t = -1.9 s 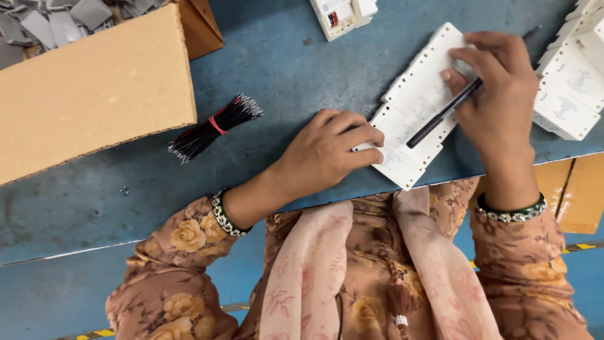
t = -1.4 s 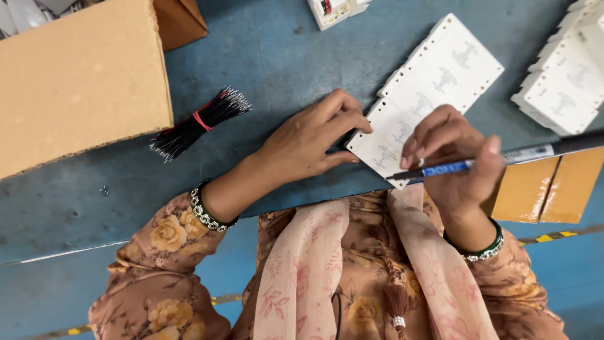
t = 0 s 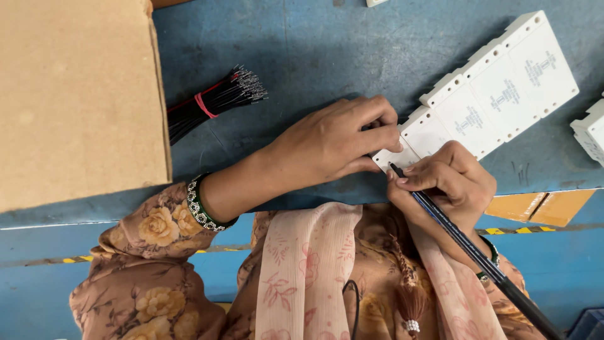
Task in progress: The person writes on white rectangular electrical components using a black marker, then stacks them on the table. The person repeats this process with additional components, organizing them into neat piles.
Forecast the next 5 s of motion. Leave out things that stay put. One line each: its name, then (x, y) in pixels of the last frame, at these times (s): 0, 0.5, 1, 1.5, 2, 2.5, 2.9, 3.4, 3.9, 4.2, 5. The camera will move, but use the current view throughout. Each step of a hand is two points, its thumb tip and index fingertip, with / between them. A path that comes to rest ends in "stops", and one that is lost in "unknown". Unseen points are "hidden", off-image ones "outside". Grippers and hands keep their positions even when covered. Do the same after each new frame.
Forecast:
black marker: (475, 253) (473, 252) (473, 250) (478, 251) (477, 249) (486, 249) (485, 249) (512, 238) (511, 239) (513, 238) (518, 240)
row of white components: (481, 109) (477, 110) (478, 109) (476, 110) (474, 108) (474, 109) (475, 110) (470, 119) stops
right hand: (390, 177)/(406, 181) (389, 181)/(404, 182) (390, 176)/(405, 180) (392, 177)/(406, 180) (392, 177)/(406, 177) (394, 176)/(409, 177) (395, 178)/(409, 180) (419, 163)/(436, 169) (415, 164)/(432, 168) (417, 162)/(432, 167) (420, 161)/(436, 171)

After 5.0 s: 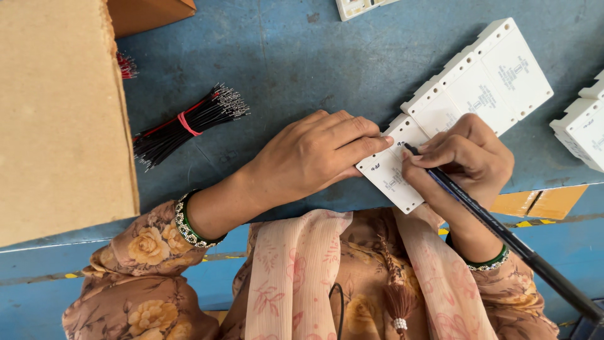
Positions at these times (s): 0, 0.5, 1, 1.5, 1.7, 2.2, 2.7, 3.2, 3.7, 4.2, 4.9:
black marker: (504, 233) (505, 233) (510, 230) (535, 198) (520, 202) (512, 202) (513, 199) (515, 199) (516, 197) (519, 198) (534, 168)
row of white components: (456, 115) (454, 117) (454, 118) (455, 120) (452, 119) (447, 113) (449, 115) (448, 115) (446, 114) (449, 114) (430, 121)
left hand: (360, 175)/(387, 142) (360, 176)/(387, 143) (361, 176)/(386, 144) (392, 179)/(403, 107) (395, 167)/(405, 104) (388, 166)/(402, 104) (390, 165)/(403, 105) (388, 165)/(403, 107) (386, 164)/(402, 106) (388, 164)/(403, 106) (404, 149)/(418, 89)
right hand: (407, 157)/(423, 166) (408, 156)/(424, 166) (411, 153)/(427, 165) (438, 133)/(459, 142) (420, 131)/(438, 137) (415, 131)/(434, 139) (420, 131)/(438, 137) (421, 131)/(440, 137) (420, 127)/(440, 132) (425, 125)/(445, 132) (440, 111)/(456, 118)

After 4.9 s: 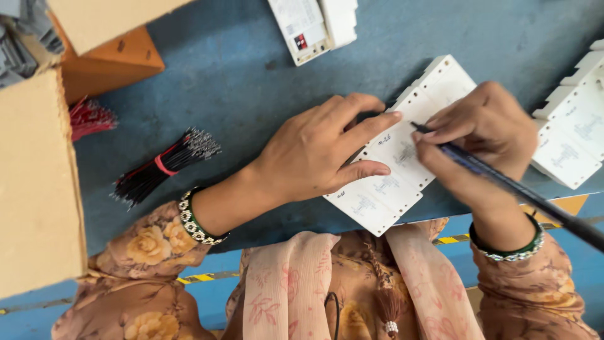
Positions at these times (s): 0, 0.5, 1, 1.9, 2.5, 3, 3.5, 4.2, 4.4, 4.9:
black marker: (519, 191) (512, 202) (511, 201) (510, 201) (512, 201) (518, 190) (535, 183) (530, 180) stops
left hand: (383, 174)/(394, 114) (379, 164)/(396, 117) (380, 164)/(397, 117) (379, 164)/(397, 118) (378, 163)/(397, 118) (381, 163)/(397, 118) (403, 154)/(420, 96) stops
right hand: (422, 131)/(438, 138) (415, 140)/(432, 138) (415, 139)/(431, 138) (416, 135)/(433, 136) (419, 132)/(438, 135) (430, 132)/(447, 139) (435, 121)/(451, 122) stops

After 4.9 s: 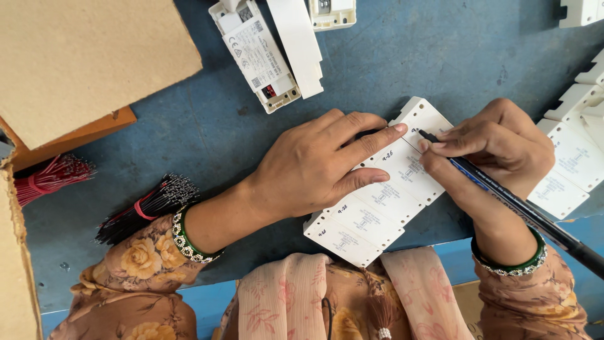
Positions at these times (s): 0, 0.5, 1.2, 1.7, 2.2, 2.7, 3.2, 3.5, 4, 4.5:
black marker: (527, 212) (528, 211) (525, 210) (522, 209) outside (476, 177) outside hidden hidden outside
row of white components: (388, 181) (387, 181) (387, 182) (386, 181) (395, 157) (379, 128) outside outside outside outside
left hand: (386, 183)/(404, 128) (387, 183)/(404, 129) (386, 184)/(404, 130) (386, 183)/(403, 129) (379, 222)/(408, 115) (354, 231)/(346, 168) (487, 165)/(574, 10) unknown
right hand: (424, 148)/(441, 147) (424, 144)/(442, 146) (426, 139)/(446, 147) (430, 140)/(448, 149) outside (476, 97)/(479, 86) outside unknown

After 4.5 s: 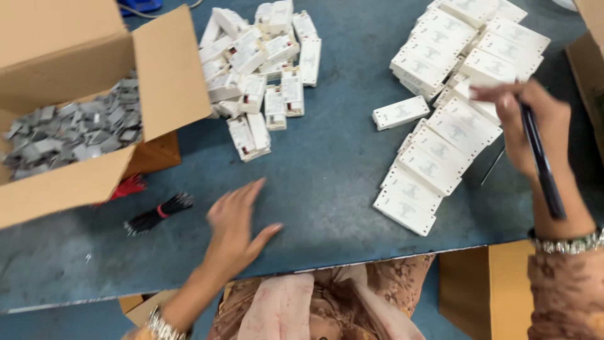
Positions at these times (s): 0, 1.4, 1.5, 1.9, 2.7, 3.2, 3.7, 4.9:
black marker: (540, 156) (374, 273) (372, 275) (353, 267) (363, 259) (343, 279) (365, 276) (403, 193)
white rectangular component: hidden hidden hidden (353, 142) (324, 213) (307, 232) (322, 233) (315, 239)
white rectangular component: hidden hidden hidden (352, 120) (328, 191) (319, 202) (317, 213) (324, 216)
white rectangular component: hidden hidden hidden (350, 97) (320, 172) (320, 172) (320, 172) (339, 170)
white rectangular component: hidden hidden hidden hidden (241, 183) (220, 193) stops
left hand: (280, 227)/(261, 183) (345, 20)/outside (355, 40)/(351, 9) (339, 148)/(362, 131) (308, 197)/(316, 176) (298, 205)/(308, 190) (301, 259)/(315, 219) (312, 237)/(312, 222)
right hand: (499, 90)/(495, 95) (367, 235)/(369, 243) (366, 233)/(368, 242) (355, 221)/(355, 227) (339, 226)/(356, 213) (327, 248)/(335, 241) (351, 226)/(358, 224) (357, 165)/(355, 158)

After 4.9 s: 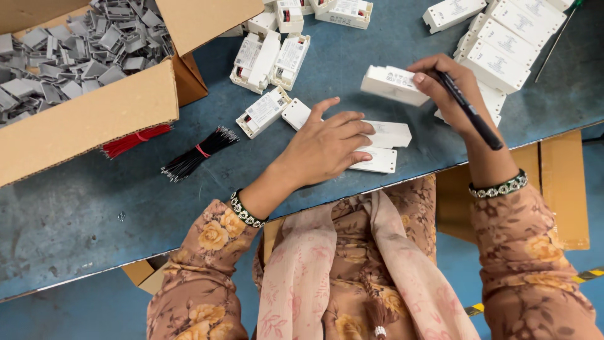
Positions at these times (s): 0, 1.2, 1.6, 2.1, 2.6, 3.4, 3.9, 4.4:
black marker: (466, 107) (400, 169) (407, 193) (400, 200) (400, 195) (395, 195) (397, 198) (403, 197)
white rectangular component: (383, 134) (381, 147) stops
white rectangular component: (394, 85) (375, 108) (375, 124) stops
white rectangular component: (299, 115) (350, 54) (386, 100) (392, 104) stops
white rectangular component: (262, 111) (262, 111) (262, 111) (271, 112) (296, 134) (389, 67) (384, 79) (384, 79)
white rectangular component: (290, 61) (290, 61) (290, 61) (290, 61) (290, 61) (290, 61) (337, 56) (381, 51)
left hand: (367, 159)/(365, 144) (356, 75)/(354, 37) (380, 99)/(395, 85) (277, 134)/(262, 96) (278, 110)/(272, 95) (369, 69)/(385, 48) (358, 17)/outside (363, 54)/(374, 31)
right hand: (413, 78)/(410, 71) (382, 184)/(385, 103) (381, 203)/(398, 134) (373, 195)/(397, 138) (375, 182)/(400, 136) (368, 193)/(394, 139) (369, 191)/(398, 139) (374, 192)/(403, 139)

